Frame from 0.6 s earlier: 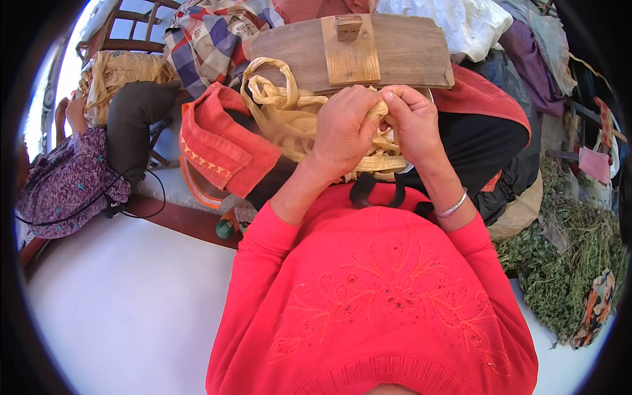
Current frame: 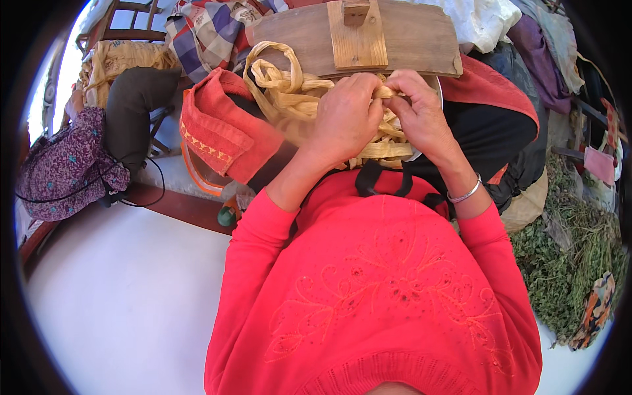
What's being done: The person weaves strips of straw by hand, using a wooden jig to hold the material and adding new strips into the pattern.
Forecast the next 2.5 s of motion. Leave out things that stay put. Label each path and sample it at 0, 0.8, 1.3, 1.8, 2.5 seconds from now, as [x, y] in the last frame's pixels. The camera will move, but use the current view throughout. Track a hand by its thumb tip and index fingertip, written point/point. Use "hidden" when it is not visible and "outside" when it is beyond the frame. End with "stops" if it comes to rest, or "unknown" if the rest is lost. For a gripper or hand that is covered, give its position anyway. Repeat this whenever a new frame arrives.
knotted bunch of straw strips: [383, 92] [386, 96] [375, 117] [364, 111] [369, 61]
left hand: [378, 97]/[376, 87] [381, 105]/[380, 100] [344, 110]/[334, 137] [327, 106]/[322, 138] [353, 61]/[352, 58]
right hand: [386, 95]/[388, 90] [400, 97]/[390, 96] [421, 114]/[416, 111] [415, 107]/[412, 96] [392, 59]/[389, 57]

